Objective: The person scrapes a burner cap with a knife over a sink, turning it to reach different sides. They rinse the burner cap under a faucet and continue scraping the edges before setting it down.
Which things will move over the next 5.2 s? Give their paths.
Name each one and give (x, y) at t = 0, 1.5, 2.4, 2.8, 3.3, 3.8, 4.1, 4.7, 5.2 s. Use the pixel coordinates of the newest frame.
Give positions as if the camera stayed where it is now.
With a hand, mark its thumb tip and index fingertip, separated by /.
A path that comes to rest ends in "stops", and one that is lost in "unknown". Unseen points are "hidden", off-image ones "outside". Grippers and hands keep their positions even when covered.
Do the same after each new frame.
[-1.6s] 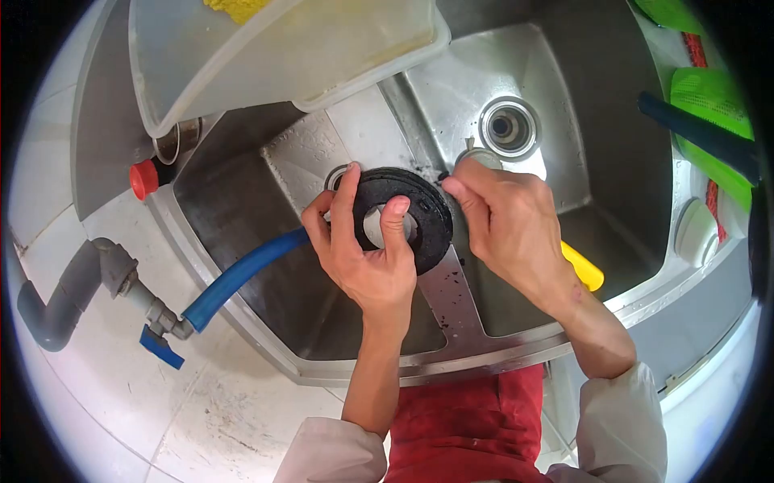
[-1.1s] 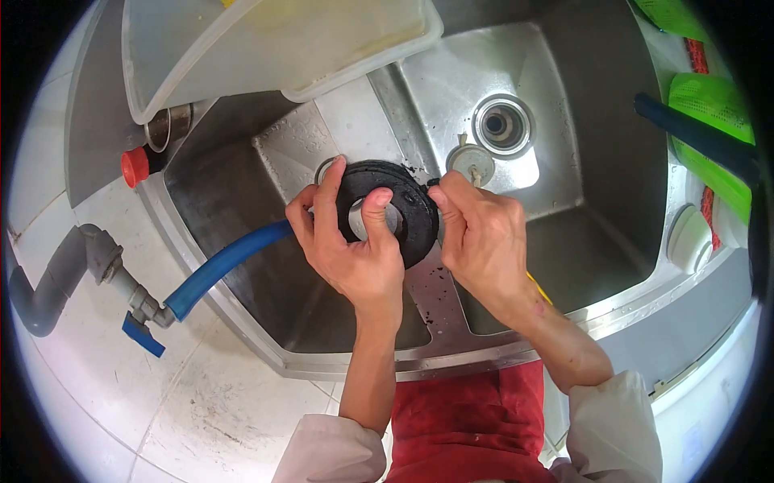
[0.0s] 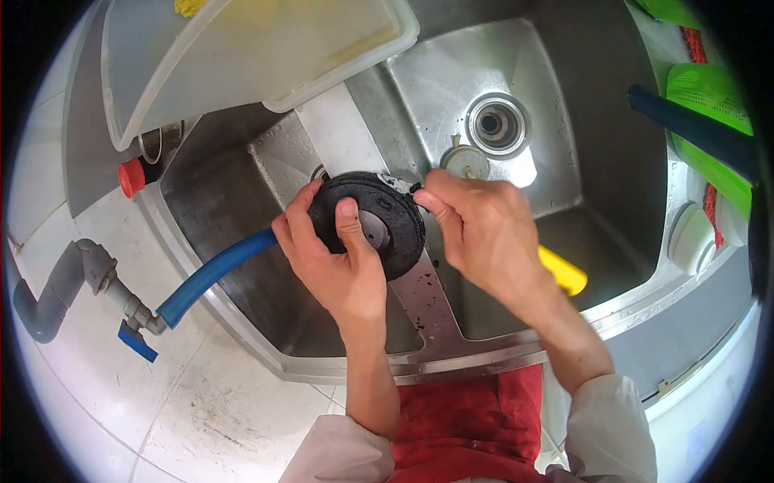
black ring-shaped burner cap: (368, 225) (361, 224) (364, 216) (366, 223) (366, 227) (367, 229) (368, 230) (372, 239) (371, 242)
yellow-handled knife: (550, 261) (546, 295) (548, 297) (523, 292) (401, 184) (405, 192) (414, 196) (525, 319) (438, 191)
left hand: (347, 193)/(318, 185) (315, 195)/(323, 186) (315, 207)/(314, 209) (382, 194)/(326, 177) (374, 193)/(322, 179) (371, 194)/(321, 182) (367, 194)/(321, 184) (352, 198)/(326, 208) (338, 209)/(334, 236)
right hand: (430, 200)/(433, 198) (418, 236)/(437, 241) (417, 198)/(440, 209) (416, 201)/(430, 210) (415, 197)/(425, 204) (406, 186)/(422, 203) (420, 206)/(434, 213) (435, 232)/(433, 227) (444, 203)/(459, 218)

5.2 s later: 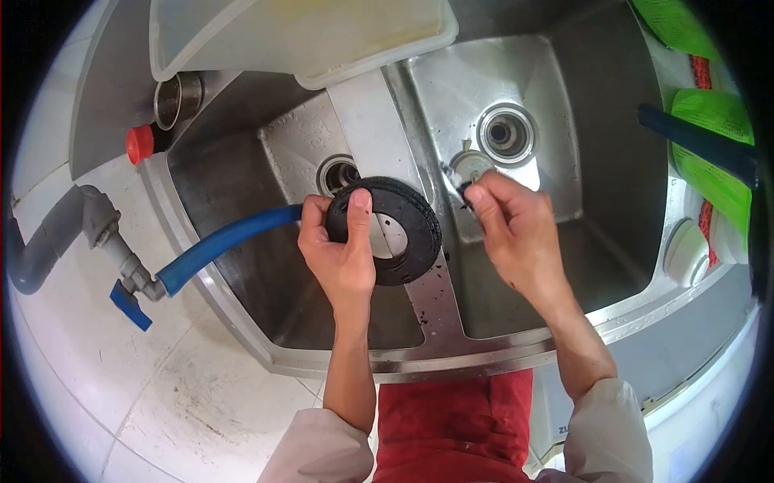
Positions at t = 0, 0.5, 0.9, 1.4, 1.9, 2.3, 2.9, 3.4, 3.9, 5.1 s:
black ring-shaped burner cap: (385, 231) (384, 243) (394, 260) (399, 271) (333, 286) (270, 295) (261, 283) (250, 284) (257, 275) (235, 288)
yellow-handled knife: (457, 185) (529, 188) (520, 224) (501, 261) (461, 352) (382, 372) (321, 339) (313, 316) (334, 362) (320, 368)
left hand: (356, 194)/(347, 222) (339, 180)/(372, 187) (354, 200)/(390, 204) (360, 215)/(391, 220) (324, 256)/(357, 256) (226, 275)/(264, 241) (232, 270)/(260, 235) (228, 285)/(245, 229) (231, 269)/(245, 229) (199, 302)/(232, 229)
right hand: (462, 197)/(474, 213) (397, 198)/(417, 195) (390, 232)/(416, 235) (386, 247)/(402, 255) (362, 299)/(376, 304) (314, 297)/(316, 293) (270, 289)/(263, 286) (272, 279)/(262, 278) (287, 322)/(279, 320) (270, 323)/(271, 325)

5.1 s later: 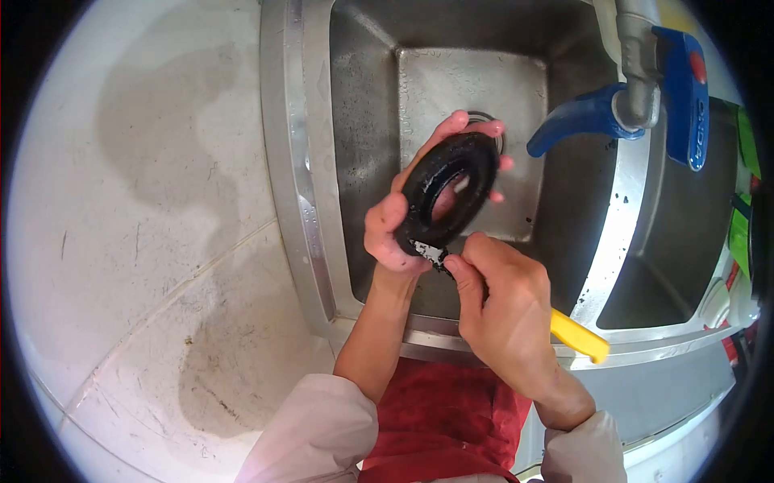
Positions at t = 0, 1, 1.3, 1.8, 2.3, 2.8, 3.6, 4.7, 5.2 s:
black ring-shaped burner cap: (447, 193) (440, 243) (439, 245) (448, 245) (447, 243) (444, 245) (440, 246) (447, 247) (359, 227)
yellow-handled knife: (561, 327) (572, 241) (574, 255) (580, 246) (579, 226) (573, 236) (564, 232) (544, 190) (549, 276)
left hand: (371, 193)/(457, 116) (396, 193)/(451, 181) (397, 189)/(456, 176) (406, 192)/(471, 203) (400, 189)/(454, 181) (406, 190)/(454, 175) (404, 192)/(464, 197) (420, 190)/(474, 223) (280, 218)/(364, 147)
right hand: (460, 263)/(467, 265) (429, 230)/(453, 235) (441, 211)/(466, 220) (442, 217)/(461, 220) (437, 222)/(458, 224) (435, 233)/(448, 232) (444, 234)/(443, 231) (450, 299)/(457, 287) (446, 199)/(460, 208)

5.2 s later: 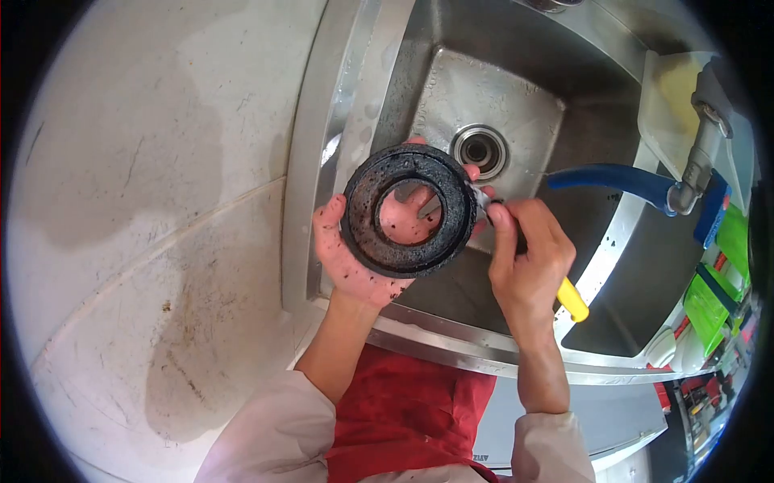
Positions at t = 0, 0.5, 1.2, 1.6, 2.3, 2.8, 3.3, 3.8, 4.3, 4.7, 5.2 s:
black ring-shaped burner cap: (409, 211) (400, 201) (391, 207) (396, 201) (388, 188) (372, 196) (355, 199) (391, 192) (375, 217) (360, 235) (369, 216)
yellow-handled knife: (566, 292) (560, 283) (554, 294) (550, 292) (514, 313) (544, 263) (529, 262) (552, 249) (547, 233) (536, 265) (505, 236)
left hand: (333, 179)/(424, 133) (315, 179)/(413, 125) (302, 187)/(409, 130) (305, 186)/(400, 124) (309, 236)/(349, 120) (283, 174)/(383, 123) (266, 179)/(362, 125) (312, 145)/(413, 120) (302, 173)/(361, 164) (300, 186)/(358, 179) (307, 168)/(395, 160)
right hand: (491, 207)/(500, 217) (468, 220)/(478, 233) (461, 220)/(471, 229) (464, 209)/(474, 225) (439, 237)/(442, 249) (437, 208)/(456, 228) (430, 204)/(438, 219) (449, 179)/(460, 191) (436, 201)/(454, 207) (471, 178)/(479, 185) (456, 195)/(454, 184)

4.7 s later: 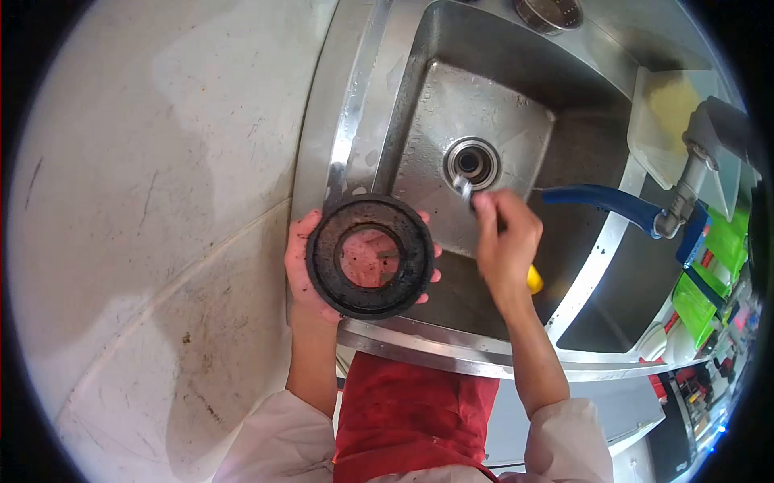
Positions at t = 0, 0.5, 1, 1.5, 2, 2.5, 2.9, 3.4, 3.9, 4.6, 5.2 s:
black ring-shaped burner cap: (370, 256) (379, 238) (481, 185) (507, 186) (492, 183) (480, 172) (485, 189) (498, 195) (497, 190) (488, 141) (524, 164)
yellow-handled knife: (532, 275) (500, 245) (472, 235) (472, 235) (472, 235) (472, 235) (472, 235) (472, 235) (472, 235) (496, 232) (522, 254)
left hand: (309, 209)/(368, 202) (317, 192)/(401, 182) (475, 145)/(499, 170) (501, 146)/(532, 178) (484, 148)/(509, 172) (471, 137)/(482, 161) (484, 155)/(479, 163) (495, 158)/(501, 183) (490, 157)/(511, 170) (476, 103)/(512, 117) (500, 130)/(540, 142)
right hand: (472, 198)/(480, 204) (452, 208)/(450, 197) (664, 212)/(678, 239) (684, 259)/(677, 213) (594, 218)/(629, 193) (529, 158)/(515, 160) (521, 190)/(503, 186) (539, 186)/(517, 195) (523, 182)/(531, 174) (483, 208)/(484, 208) (524, 226)/(516, 230)

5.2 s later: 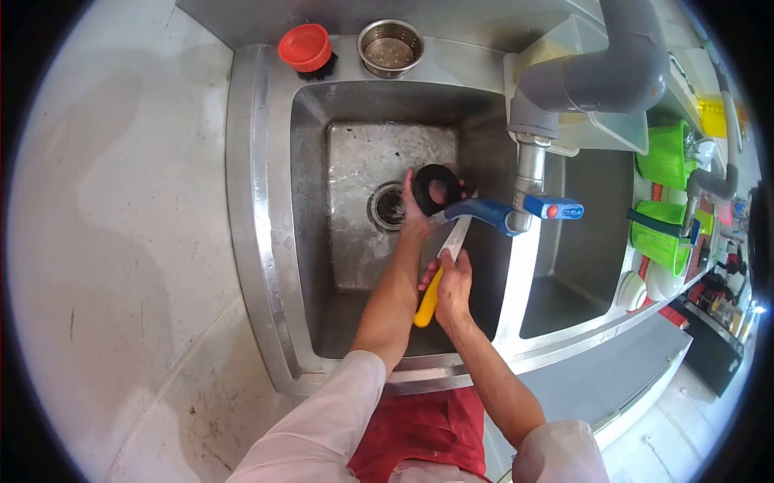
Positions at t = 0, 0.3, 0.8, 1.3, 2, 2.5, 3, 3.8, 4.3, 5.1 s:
black ring-shaped burner cap: (437, 190) (418, 197) (384, 195) (393, 193) (385, 192) (382, 189) (379, 189) (387, 188) (393, 187) (375, 173)
yellow-handled knife: (439, 277) (433, 256) (411, 244) (408, 236) (417, 219) (412, 230) (409, 229) (414, 220) (414, 239) (425, 252)
left hand: (404, 168)/(445, 163) (397, 175)/(434, 168) (360, 182)/(388, 162) (360, 182)/(400, 158) (359, 182)/(385, 158) (360, 176)/(384, 156) (353, 179)/(383, 157) (369, 179)/(386, 156) (386, 181)/(388, 150) (327, 170)/(382, 128)
right hand: (445, 248)/(440, 254) (431, 237)/(427, 247) (397, 223)/(395, 242) (398, 219)/(401, 232) (413, 216)/(415, 234) (400, 217)/(401, 237) (400, 210)/(400, 236) (403, 212)/(405, 237) (405, 213)/(405, 240) (433, 218)/(421, 222)

